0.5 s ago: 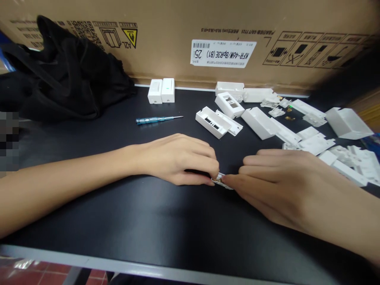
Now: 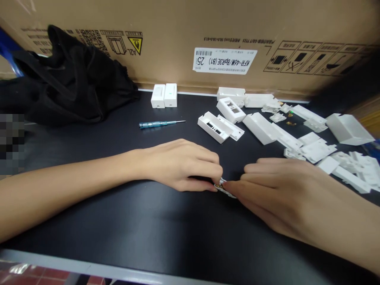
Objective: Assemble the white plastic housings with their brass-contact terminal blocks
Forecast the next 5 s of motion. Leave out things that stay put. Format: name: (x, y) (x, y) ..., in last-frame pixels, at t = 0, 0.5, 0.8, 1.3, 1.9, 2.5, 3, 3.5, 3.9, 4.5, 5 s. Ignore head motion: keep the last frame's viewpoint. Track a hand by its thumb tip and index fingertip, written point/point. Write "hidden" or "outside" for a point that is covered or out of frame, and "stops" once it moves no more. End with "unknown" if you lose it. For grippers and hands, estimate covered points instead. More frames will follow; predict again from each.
left hand: (213, 188)/(215, 186) (212, 186)/(213, 186) (212, 186)/(213, 186) (213, 188)/(219, 188) (214, 190)/(219, 190) (214, 189)/(218, 187) (214, 191)/(223, 182) (216, 197)/(227, 179) (212, 189)/(224, 177) (187, 131)/(194, 131) (186, 131)/(192, 130)
right hand: (238, 186)/(246, 202) (249, 195)/(254, 208) (249, 199)/(254, 210) (246, 197)/(245, 203) (246, 198)/(250, 205) (244, 195)/(244, 199) (248, 195)/(240, 192) (240, 201)/(248, 194) (241, 204)/(242, 193) (269, 149)/(256, 147) (277, 141)/(265, 143)

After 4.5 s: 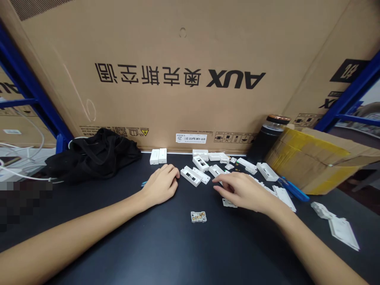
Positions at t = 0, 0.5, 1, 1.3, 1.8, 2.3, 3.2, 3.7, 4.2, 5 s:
white oblong housing: (216, 171) (216, 171) (216, 171) (216, 171) (216, 171) (216, 171) (216, 171) (217, 173) (220, 174) (225, 159)
small white terminal block: (229, 203) (229, 203) (229, 203) (229, 203) (229, 203) (228, 200) (221, 199) stops
left hand: (173, 180)/(178, 180) (173, 180)/(176, 179) (175, 182)/(178, 182) (176, 184)/(179, 184) (174, 189)/(180, 187) (176, 189)/(181, 189) (176, 189)/(182, 189) (182, 184)/(189, 177) (181, 184)/(183, 183) (182, 187)/(182, 182)
right hand: (217, 187)/(214, 187) (220, 183)/(218, 184) (230, 178)/(229, 182) (229, 177)/(231, 183) (229, 191)/(231, 186) (226, 195)/(228, 198) (222, 197)/(220, 191) (222, 184)/(219, 181) (222, 184)/(219, 181) (232, 165)/(232, 158)

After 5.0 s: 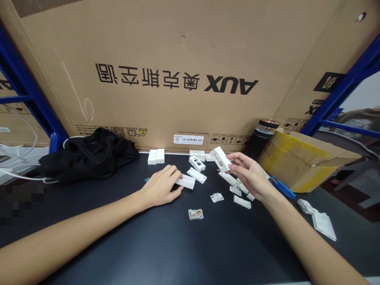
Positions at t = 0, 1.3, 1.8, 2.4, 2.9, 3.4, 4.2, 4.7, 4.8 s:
white housing with dark slots: (186, 181) (183, 184) (185, 185) (188, 183) (192, 184) stops
white oblong housing: (221, 159) (215, 176) stops
left hand: (180, 186)/(180, 181) (179, 189)/(177, 189) (180, 189)/(179, 188) (180, 188)/(186, 181) (181, 187)/(184, 186) (180, 187)/(184, 185) (179, 185)/(183, 182) (182, 189)/(186, 188) (184, 194)/(189, 192)
right hand: (228, 165)/(228, 159) (224, 169)/(220, 167) (230, 169)/(224, 166) (230, 170)/(230, 167) (220, 175)/(220, 177) (225, 173)/(230, 180) (239, 163)/(255, 174) (268, 198)/(290, 222) (268, 198)/(287, 222)

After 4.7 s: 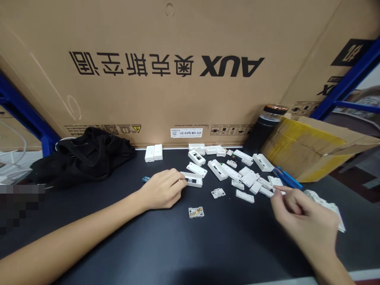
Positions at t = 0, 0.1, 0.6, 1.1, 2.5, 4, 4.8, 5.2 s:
white housing with dark slots: (192, 180) (191, 180) (191, 180) (191, 180) (193, 183) (182, 183) (183, 186) (186, 186)
narrow white plastic cover: (245, 196) (245, 196) (245, 196) (241, 194) (244, 203) (250, 207) (247, 211) (249, 211)
left hand: (180, 187)/(184, 186) (182, 192)/(187, 191) (184, 191)/(186, 187) (182, 187)/(185, 186) (186, 195)/(188, 193) (174, 180)/(174, 180) (174, 180)/(177, 180) (178, 184)/(180, 180)
right hand: (272, 192)/(296, 219) (271, 193)/(293, 219) (249, 192)/(262, 206) (246, 196)/(248, 197) (249, 211)/(250, 211) (243, 206)/(242, 201) (241, 209)/(242, 203) (242, 210)/(240, 203)

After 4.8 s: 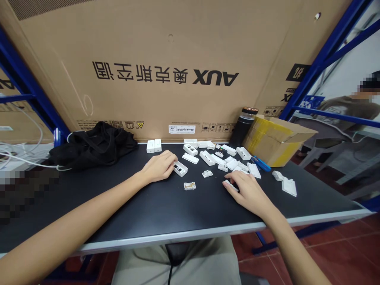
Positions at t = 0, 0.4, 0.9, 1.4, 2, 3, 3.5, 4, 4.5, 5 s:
left hand: (173, 162)/(176, 163) (176, 166)/(178, 163) (176, 165)/(179, 161) (176, 164)/(179, 161) (176, 165)/(179, 162) (182, 173)/(174, 165) stops
right hand: (225, 182)/(226, 180) (225, 183)/(225, 180) (230, 174)/(231, 171) (223, 169)/(223, 170) (222, 167)/(223, 171) (220, 167)/(222, 170) (218, 164)/(220, 169) (215, 165)/(219, 170) stops

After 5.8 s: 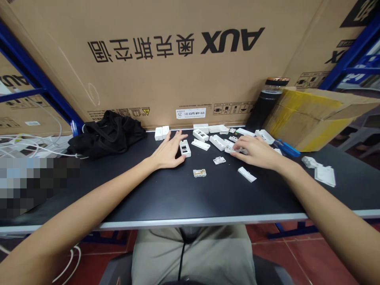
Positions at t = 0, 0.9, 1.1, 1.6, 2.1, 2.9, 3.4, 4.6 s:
terminal block with brass contacts: (199, 173) (199, 173) (199, 173) (199, 173) (199, 173) (199, 173) (201, 167) (197, 163)
white housing with dark slots: (185, 148) (185, 146) (185, 146) (185, 146) (187, 144) hidden hidden (182, 135)
small white terminal block: (220, 160) (220, 160) (219, 160) (210, 161) (211, 160) hidden hidden hidden
small white terminal block: (230, 151) (224, 172) stops
flat white base plate: (201, 144) (201, 144) (201, 144) (201, 144) (201, 144) (201, 144) (202, 144) (201, 164)
left hand: (186, 156)/(187, 137) (193, 161)/(188, 129) (192, 161)/(188, 129) (191, 156)/(190, 131) (191, 155)/(187, 132) (190, 145)/(193, 138) (196, 144)/(200, 136) (193, 166)/(192, 161)
right hand: (231, 153)/(236, 153) (223, 163)/(219, 155) (219, 164)/(216, 158) (211, 164)/(208, 159) (215, 152)/(212, 147) (203, 175)/(200, 165) (202, 168)/(200, 168) (200, 161)/(199, 159)

